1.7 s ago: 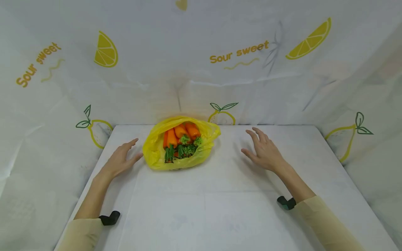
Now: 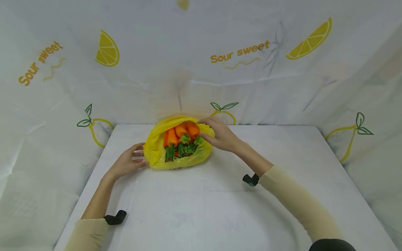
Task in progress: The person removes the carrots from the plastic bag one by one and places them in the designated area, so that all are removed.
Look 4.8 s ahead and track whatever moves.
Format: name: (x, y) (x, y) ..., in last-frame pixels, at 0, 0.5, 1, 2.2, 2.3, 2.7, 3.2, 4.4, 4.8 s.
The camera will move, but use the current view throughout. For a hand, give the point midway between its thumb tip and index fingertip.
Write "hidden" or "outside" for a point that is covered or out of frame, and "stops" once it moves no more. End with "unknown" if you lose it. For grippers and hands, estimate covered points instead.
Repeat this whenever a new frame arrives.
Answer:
carrot with feathery leaves: (193, 130) (193, 130) (193, 130) (193, 132) (193, 132) (193, 132) (195, 132) (232, 129) (245, 125)
right hand: (203, 129) (199, 129) (197, 130) (198, 133) (198, 133) (200, 134) (204, 134) (249, 122) (263, 120)

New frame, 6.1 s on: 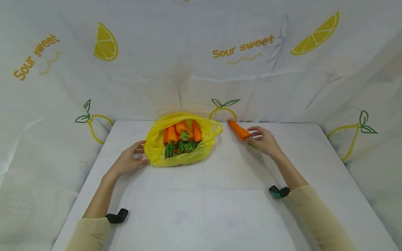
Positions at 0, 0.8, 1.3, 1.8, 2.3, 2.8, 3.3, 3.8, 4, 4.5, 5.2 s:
right hand: (251, 135) (249, 135) (243, 127) (221, 123) (201, 133) (203, 137) (203, 136) (200, 136) (199, 136) (198, 138) (199, 135)

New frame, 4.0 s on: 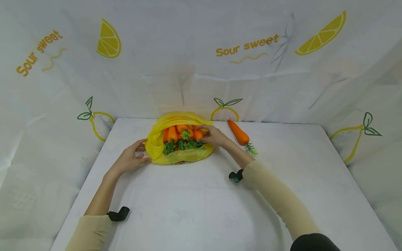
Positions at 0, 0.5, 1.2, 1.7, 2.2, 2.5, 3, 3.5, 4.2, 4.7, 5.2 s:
carrot with broad leaves: (199, 134) (199, 135) (198, 132) (198, 130) (197, 130) (198, 130) (215, 125) (237, 123) (254, 128) (256, 131) (256, 133)
right hand: (200, 135) (200, 138) (201, 134) (202, 133) (202, 135) (204, 136) (222, 132) (245, 128) (261, 133) (262, 135) (262, 136)

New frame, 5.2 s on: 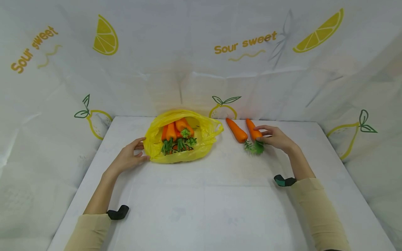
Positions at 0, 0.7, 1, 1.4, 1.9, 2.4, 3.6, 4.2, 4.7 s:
right hand: (260, 134) (261, 135) (261, 133) (260, 128) (245, 116) (218, 114) (195, 149) (194, 153) (197, 158)

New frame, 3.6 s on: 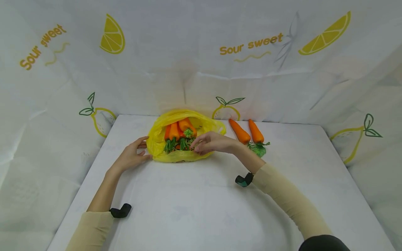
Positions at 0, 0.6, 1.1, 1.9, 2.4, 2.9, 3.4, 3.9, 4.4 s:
right hand: (198, 149) (197, 153) (200, 158) (204, 158) (203, 161) (201, 163) (201, 163) (201, 145) (201, 129)

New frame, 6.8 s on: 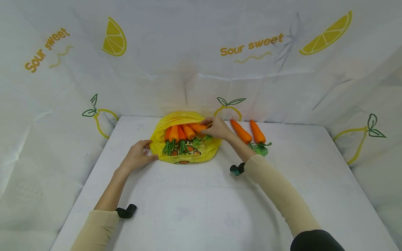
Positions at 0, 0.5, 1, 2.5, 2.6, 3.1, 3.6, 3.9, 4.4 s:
carrot with short leafy top: (199, 128) (203, 128) (209, 127) (272, 122) (274, 123) (279, 129) (279, 132) (274, 133) (271, 134)
right hand: (205, 128) (212, 128) (219, 128) (284, 122) (286, 123) (291, 128) (290, 131) (285, 135) (280, 138)

